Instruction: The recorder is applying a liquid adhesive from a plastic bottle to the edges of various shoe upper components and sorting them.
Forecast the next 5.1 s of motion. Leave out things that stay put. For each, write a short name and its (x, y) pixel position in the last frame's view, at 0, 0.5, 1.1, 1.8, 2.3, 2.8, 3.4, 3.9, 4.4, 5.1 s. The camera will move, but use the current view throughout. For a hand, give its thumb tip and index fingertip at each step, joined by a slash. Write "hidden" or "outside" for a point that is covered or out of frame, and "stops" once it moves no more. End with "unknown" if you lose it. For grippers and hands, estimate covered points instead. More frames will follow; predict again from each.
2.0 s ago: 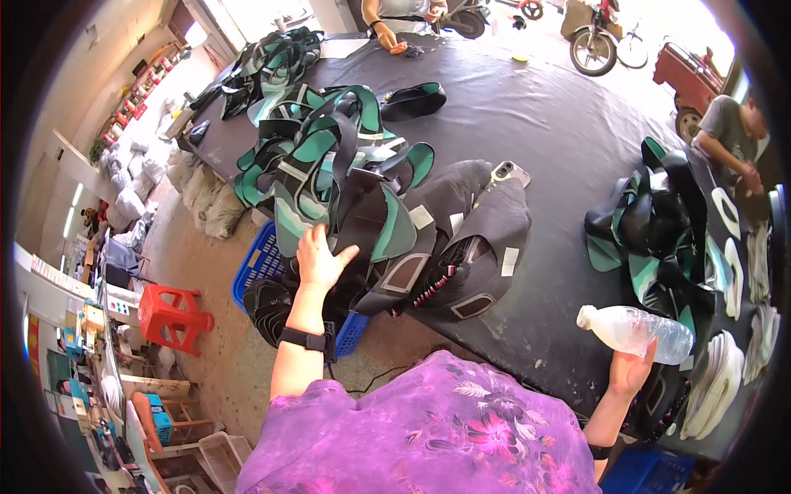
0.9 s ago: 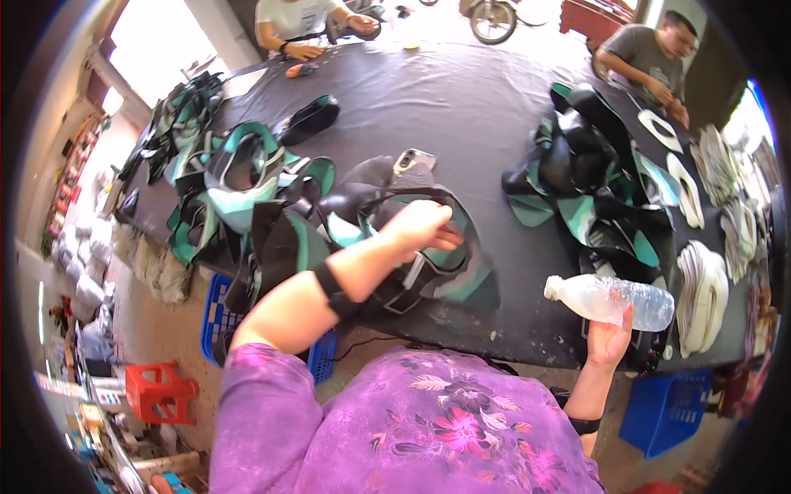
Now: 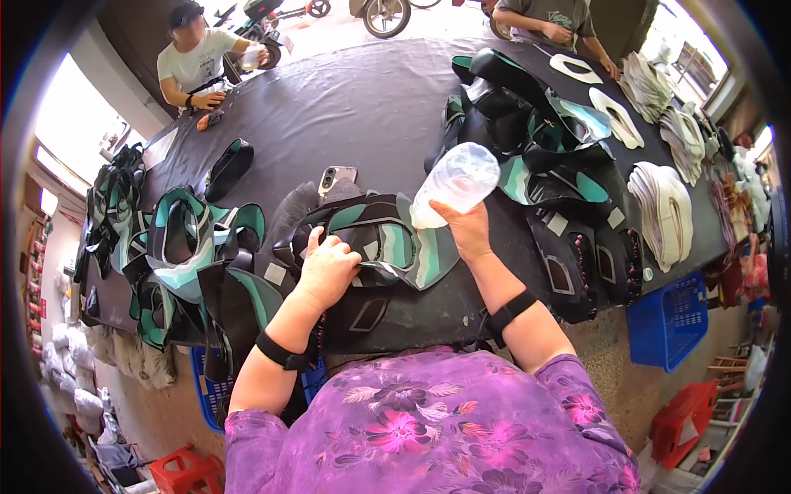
clear plastic adhesive bottle: (455, 184) (480, 209) (485, 198) (587, 252) (631, 299) (617, 287) (605, 284) (522, 203) (552, 230) (526, 250)
black and teal shoe upper: (371, 238) (377, 239) (378, 240) (395, 208) (455, 163) (373, 139) (403, 138) stops
black and teal shoe upper: (374, 269) (374, 269) (374, 269) (374, 269) (442, 256) (461, 248) (461, 248) (452, 258) (457, 257) (451, 257)
left hand: (356, 269)/(354, 265) (352, 271)/(354, 267) (349, 268)/(354, 266) (348, 238)/(350, 224) (396, 118)/(400, 136) (354, 88)/(364, 84) (419, 206)/(417, 175) (406, 258)/(405, 228) stops
right hand: (436, 204)/(446, 181) (459, 230)/(469, 208) (456, 221)/(470, 196) (602, 261)/(595, 243) (653, 311)/(641, 288) (641, 299)/(629, 276) (602, 291)/(615, 270) (501, 217)/(513, 199) (530, 244)/(542, 226) (512, 264)/(522, 244)

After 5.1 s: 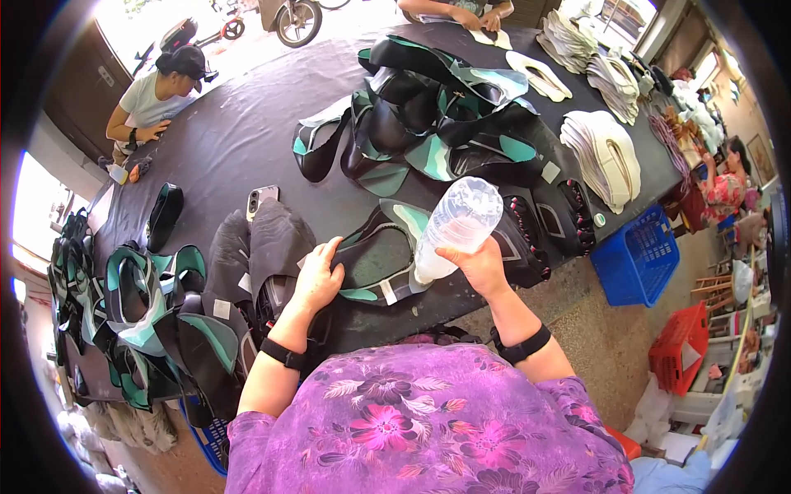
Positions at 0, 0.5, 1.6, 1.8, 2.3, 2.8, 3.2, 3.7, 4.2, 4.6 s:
clear plastic adhesive bottle: (457, 228) (522, 208) (541, 230) (521, 229) (527, 232) (518, 219) (447, 215) (423, 262) (491, 237) (469, 255)
black and teal shoe upper: (383, 253) (363, 243) (325, 115) stops
black and teal shoe upper: (136, 294) (136, 294) (136, 294) (141, 292) (104, 225) (373, 256) (378, 257) (365, 254) (376, 256) (373, 254)
left hand: (339, 266)/(339, 238) (289, 243)/(295, 223) (152, 242)/(144, 233) (131, 320)/(125, 328) (74, 250)/(86, 248) (384, 299)/(386, 301) (387, 305)/(390, 315) (366, 296)/(382, 308) (357, 284)/(346, 279) (338, 259)/(344, 254)
right hand: (445, 246)/(452, 223) (528, 216)/(525, 197) (556, 232)/(540, 216) (537, 226)/(520, 212) (549, 230)/(530, 215) (517, 226)/(524, 199) (431, 241)/(438, 214) (406, 293)/(409, 260) (462, 263)/(476, 231) (453, 287)/(454, 255)

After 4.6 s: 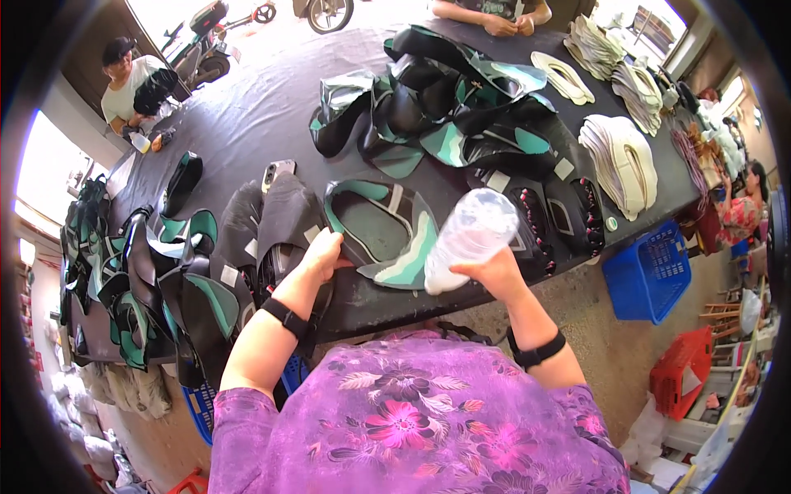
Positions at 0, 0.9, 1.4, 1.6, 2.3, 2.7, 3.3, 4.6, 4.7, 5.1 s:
clear plastic adhesive bottle: (472, 238) (586, 243) (512, 195) (490, 193) (516, 202) (525, 215) (519, 209) (446, 185) (457, 197) (474, 185)
black and teal shoe upper: (381, 232) (345, 92) (344, 106) stops
black and teal shoe upper: hidden hidden hidden hidden hidden (215, 278) (170, 231) (389, 276) stops
black and teal shoe upper: (198, 309) (198, 309) (198, 309) (203, 305) (137, 243) (224, 212) stops
left hand: (346, 234)/(353, 230) (323, 119)/(331, 124) (180, 319)/(164, 317) (214, 328)/(200, 326) (114, 248)/(127, 247) (193, 254)/(196, 255) (144, 270)/(135, 238) (337, 285)/(339, 263) stops
right hand: (454, 268)/(458, 237) (605, 253)/(591, 229) (535, 191)/(512, 177) (509, 187)/(489, 175) (534, 198)/(515, 187) (541, 210)/(526, 199) (537, 205)/(522, 195) (432, 209)/(437, 186) (441, 222)/(445, 199) (456, 207)/(463, 184)

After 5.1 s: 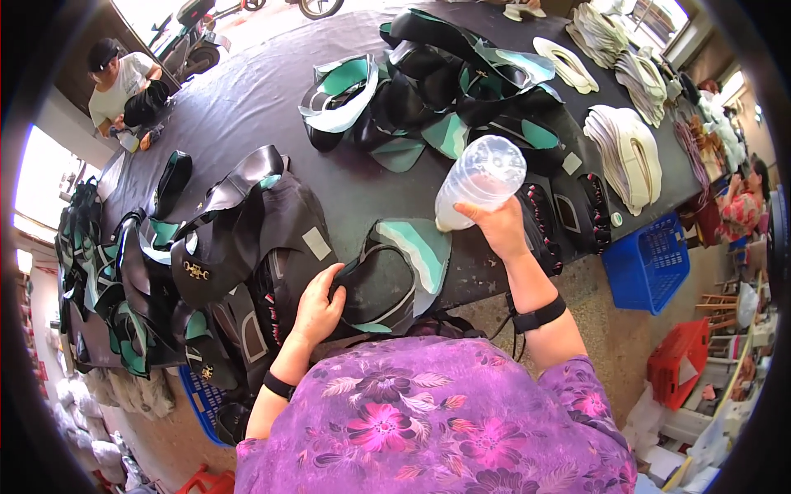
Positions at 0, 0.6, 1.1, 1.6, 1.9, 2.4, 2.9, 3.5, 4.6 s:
clear plastic adhesive bottle: (480, 183) (556, 193) (567, 224) (530, 214) (505, 209) (525, 221) (519, 218) (531, 215) (466, 225)
black and teal shoe upper: (391, 275) (348, 185) (345, 93) stops
black and teal shoe upper: (226, 228) (226, 228) (226, 228) (211, 222) (208, 229) (143, 173) (111, 235) (252, 249) (388, 261)
black and teal shoe upper: hidden hidden hidden hidden hidden (194, 248) (165, 264) (272, 305) (298, 271)
left hand: (341, 289)/(341, 266) (246, 198)/(260, 169) (294, 68)/(282, 68) (211, 227)/(194, 212) (218, 216)/(205, 195) (125, 181)/(125, 171) (85, 243)/(85, 229) (247, 249)/(257, 250) (390, 306)/(411, 308)
right hand: (460, 207)/(467, 182) (586, 200)/(567, 182) (592, 229)/(575, 208) (555, 214)/(536, 198) (532, 207)/(512, 191) (546, 221)/(530, 202) (541, 215)/(523, 198) (556, 213)/(534, 198) (448, 252)/(455, 218)

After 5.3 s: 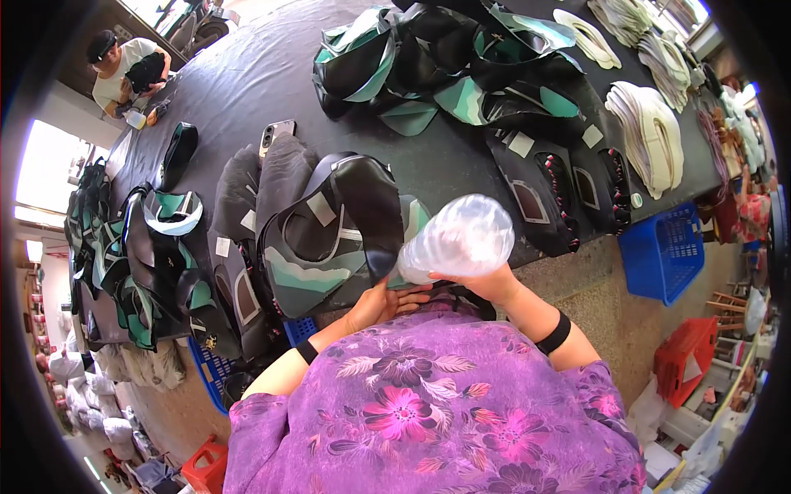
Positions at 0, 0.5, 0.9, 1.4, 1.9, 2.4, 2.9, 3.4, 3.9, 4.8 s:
clear plastic adhesive bottle: (456, 241) (524, 194) (546, 179) (382, 204) (380, 210) (383, 213) (392, 202) (483, 201) (491, 168) (464, 156)
black and teal shoe upper: (381, 222) (394, 216) (327, 167) (300, 128) (263, 154) (224, 234) (137, 216) (278, 77) (269, 119) (269, 119)
black and teal shoe upper: (309, 245) (309, 245) (309, 245) (309, 245) (309, 245) (309, 245) (309, 245) (309, 245) (303, 202) (380, 224)
left hand: (389, 266)/(421, 273) (385, 264)/(418, 272) (285, 194)/(348, 183) (244, 128)/(291, 144) (208, 152)/(227, 177) (169, 262)/(177, 281) (100, 232)/(112, 236) (269, 106)/(277, 117) (291, 162)/(282, 137) (348, 249)/(326, 229)
right hand: (436, 274)/(444, 225) (506, 219)/(517, 184) (585, 177)/(554, 157) (402, 172)/(368, 182) (396, 192)/(373, 194) (396, 196)/(377, 197) (412, 183)/(387, 185) (521, 189)/(487, 179) (522, 168)/(496, 149) (444, 186)/(449, 159)

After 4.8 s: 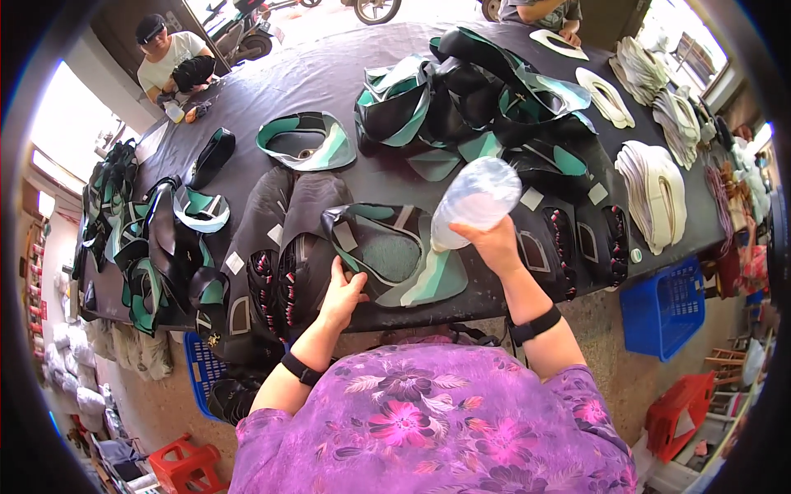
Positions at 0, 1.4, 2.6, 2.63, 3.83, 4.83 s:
clear plastic adhesive bottle: (476, 203) (580, 223) (588, 232) (587, 232) (505, 202) (463, 185)
black and teal shoe upper: (395, 253) (389, 208) (391, 90) (388, 92) (383, 103) (383, 103)
black and teal shoe upper: (210, 309) (210, 309) hidden hidden (206, 312) (97, 296)
left hand: (361, 275)/(343, 255) (309, 196)/(316, 185) (332, 90)/(334, 108) (333, 94)/(334, 109) (203, 309)/(201, 315) (95, 283)/(101, 276)
right hand: (456, 227)/(463, 204) (599, 233)/(586, 208) (610, 244)/(597, 221) (608, 244)/(595, 221) (524, 198)/(504, 183) (475, 172)/(456, 169)

